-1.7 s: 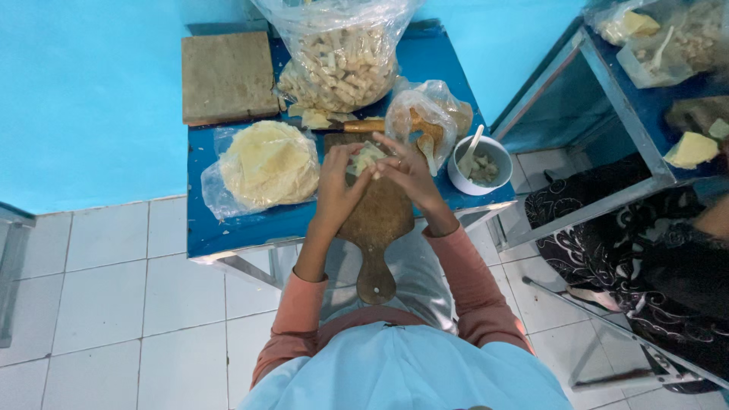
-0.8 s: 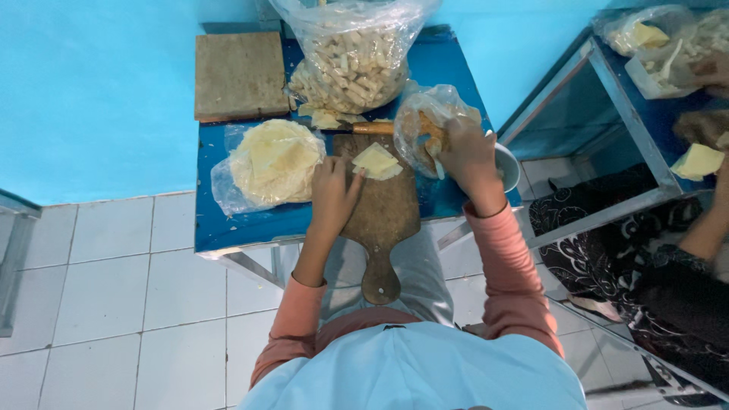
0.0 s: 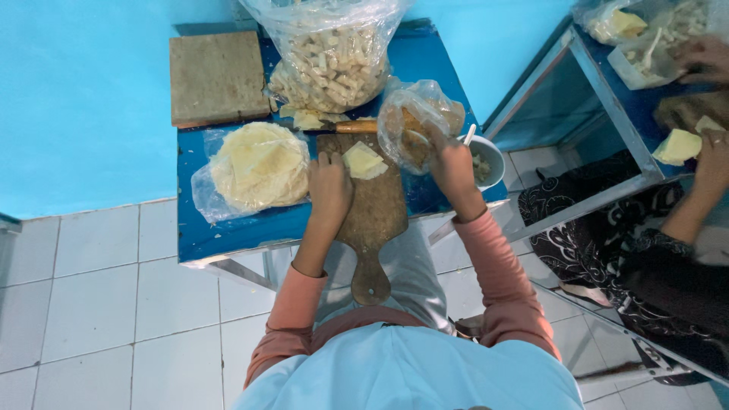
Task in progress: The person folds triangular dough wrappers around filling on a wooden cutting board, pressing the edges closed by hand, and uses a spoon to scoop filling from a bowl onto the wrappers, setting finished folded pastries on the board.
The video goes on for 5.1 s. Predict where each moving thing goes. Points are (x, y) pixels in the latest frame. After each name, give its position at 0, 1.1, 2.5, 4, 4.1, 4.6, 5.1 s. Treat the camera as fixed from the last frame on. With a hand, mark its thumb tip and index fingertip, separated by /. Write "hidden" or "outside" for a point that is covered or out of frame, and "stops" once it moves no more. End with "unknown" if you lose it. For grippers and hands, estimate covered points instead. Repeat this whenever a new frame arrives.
translucent plastic spoon: hidden (387, 160) (421, 153) stops
left hand: (344, 172)/(338, 163) (347, 166)/(341, 154) (349, 162)/(346, 154) (360, 169)/(359, 166) (359, 171)/(359, 167) (358, 169)/(358, 166) (355, 160)/(358, 157)
right hand: (432, 145)/(430, 123) (410, 160)/(413, 141) (380, 172)/(367, 147) (377, 179)/(369, 144) (374, 176)/(367, 145) (366, 177)/(369, 140) (371, 159)/(362, 132)

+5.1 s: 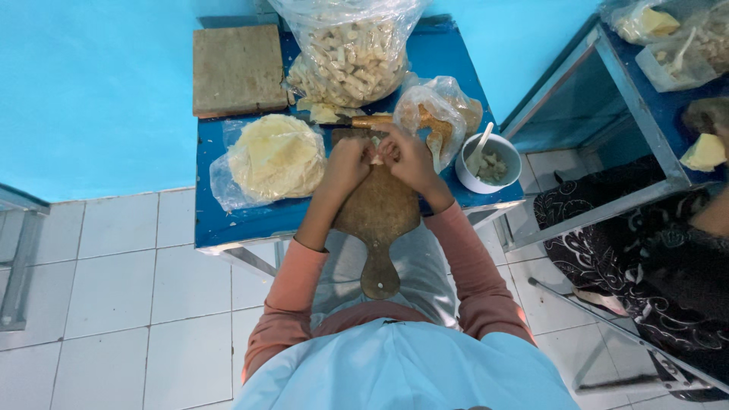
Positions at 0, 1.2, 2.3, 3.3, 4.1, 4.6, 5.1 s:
left hand: (370, 155)/(372, 153) (365, 166)/(371, 155) (371, 157)/(372, 151) (369, 153)/(368, 145) (377, 146)/(368, 122) (378, 150)/(371, 131) (379, 154)/(369, 109)
right hand: (385, 155)/(377, 128) (377, 165)/(370, 127) (387, 150)/(370, 117) (376, 150)/(369, 124) (391, 144)/(395, 113) (389, 138)/(384, 116) (384, 147)/(393, 109)

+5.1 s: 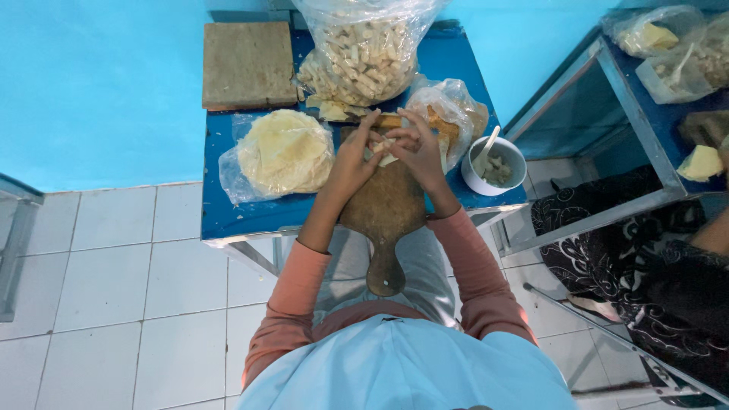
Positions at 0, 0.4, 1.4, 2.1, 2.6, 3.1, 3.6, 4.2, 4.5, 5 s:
pale yellow dough wrapper: (382, 145) (499, 61) hidden hidden hidden hidden hidden hidden hidden hidden
translucent plastic spoon: (443, 150) (443, 150) hidden hidden (457, 141) (428, 145) (392, 156) (447, 150) (445, 157) (445, 157)
left hand: (384, 154)/(376, 109) (382, 146)/(377, 138) (374, 151)/(371, 135) (376, 153)/(368, 142) (373, 157)/(364, 144) (371, 148)/(365, 144) (370, 147)/(365, 148) (373, 145)/(374, 145) (377, 152)/(378, 148) (376, 155)/(379, 147)
right hand: (389, 147)/(399, 110) (481, 65)/(520, 53) (463, 138)/(467, 112) (471, 137)/(474, 114) (473, 142)/(481, 125) (458, 150)/(465, 132) (416, 179)/(407, 164) (445, 157)/(448, 136) (400, 160)/(404, 134) (390, 154)/(397, 120)

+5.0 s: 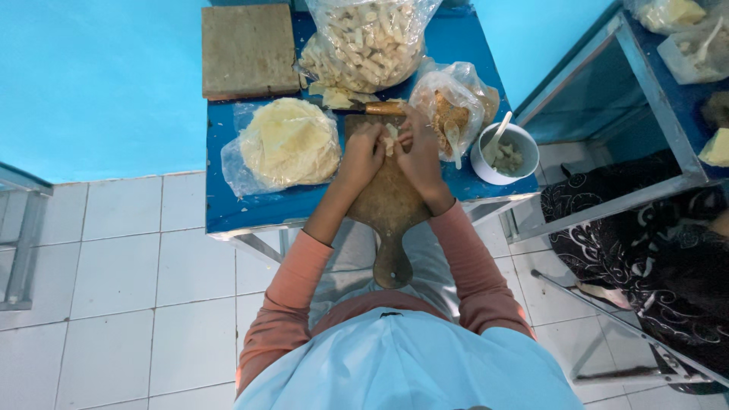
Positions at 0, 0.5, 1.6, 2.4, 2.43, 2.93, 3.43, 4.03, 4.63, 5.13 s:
pale yellow dough wrapper: (391, 139) (390, 136) (388, 137) (387, 129) (388, 130) (387, 126) (382, 122) (405, 112) hidden hidden
left hand: (382, 143)/(384, 134) (382, 142)/(385, 137) (379, 142)/(382, 133) (380, 127)/(381, 125) (379, 127)/(380, 121) (381, 126)/(379, 122) (372, 108)/(372, 101) (385, 138)/(367, 117) (519, 262)/(512, 254) (484, 299)/(473, 295)
right hand: (396, 142)/(403, 106) (397, 153)/(391, 114) (388, 141)/(385, 111) (391, 136)/(386, 102) (391, 136)/(385, 102) (397, 136)/(386, 107) (389, 127)/(382, 89) (413, 114)/(422, 64) unknown

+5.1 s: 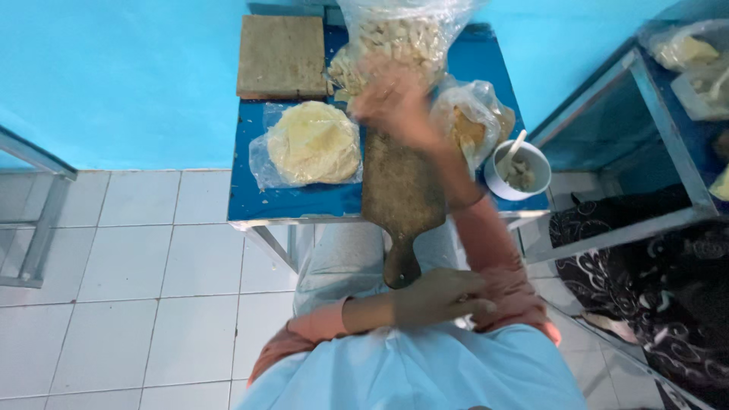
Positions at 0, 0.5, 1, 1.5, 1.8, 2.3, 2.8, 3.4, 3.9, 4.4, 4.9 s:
triangular dough wrapper: hidden hidden (393, 195) (408, 213) (412, 208) (406, 201) (412, 205) (403, 191) (400, 148) stops
triangular dough wrapper: hidden hidden (377, 188) (395, 203) (386, 204) (373, 187) (373, 187) (373, 187) (377, 195) (384, 196) (394, 191)
left hand: (487, 310)/(476, 306) (361, 213)/(364, 215) (388, 208)/(381, 201) (388, 210)/(387, 210) (391, 207)/(384, 208) (390, 203)/(400, 196) (386, 210)/(388, 196) (385, 193)/(397, 182) (370, 197)/(368, 182) (374, 193)/(375, 192) (386, 185)/(391, 181)
right hand: (377, 99)/(375, 92) (338, 134)/(335, 96) (397, 208)/(413, 166) (415, 215)/(428, 188) (422, 214)/(435, 191) (417, 222)/(424, 212) (422, 213)/(445, 183) (418, 195)/(432, 161) (421, 158)/(431, 131) (397, 212)/(410, 177) (407, 196)/(420, 161)

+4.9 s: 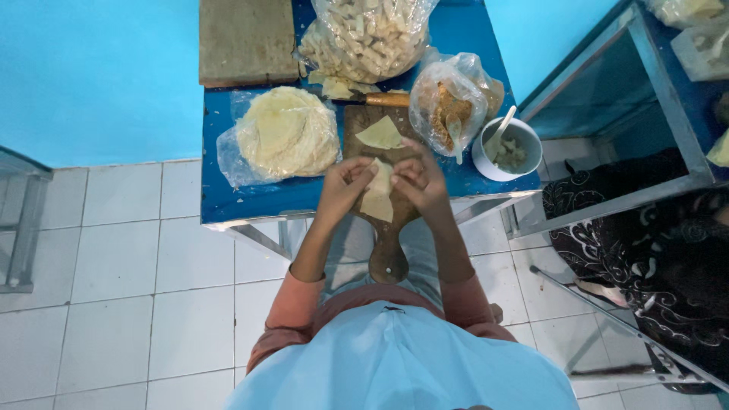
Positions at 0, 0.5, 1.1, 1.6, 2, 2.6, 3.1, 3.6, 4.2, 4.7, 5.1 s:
triangular dough wrapper: (380, 177) (387, 146) stops
triangular dough wrapper: (377, 206) (377, 206) (382, 184) (375, 189) (381, 179) (391, 170) (390, 158) stops
triangular dough wrapper: hidden hidden hidden hidden hidden hidden hidden (285, 116) (393, 198) (389, 193) (389, 200)
left hand: (372, 170)/(377, 165) (374, 144)/(371, 130) (361, 187)/(368, 186) (364, 188)/(369, 164) (371, 179)/(389, 175) (387, 172)/(382, 138) (375, 158)/(364, 134) (282, 123)/(277, 122) (373, 192)/(376, 178) (378, 198)/(377, 195) (380, 201)/(381, 202)
right hand: (394, 181)/(406, 142) (401, 143)/(409, 112) (385, 193)/(384, 164) (389, 200)/(402, 166) (395, 192)/(397, 169) (401, 171)/(412, 146) (404, 158)/(415, 131) (426, 179)/(434, 162) (403, 192)/(411, 155) (396, 211)/(426, 176) (401, 206)/(420, 180)

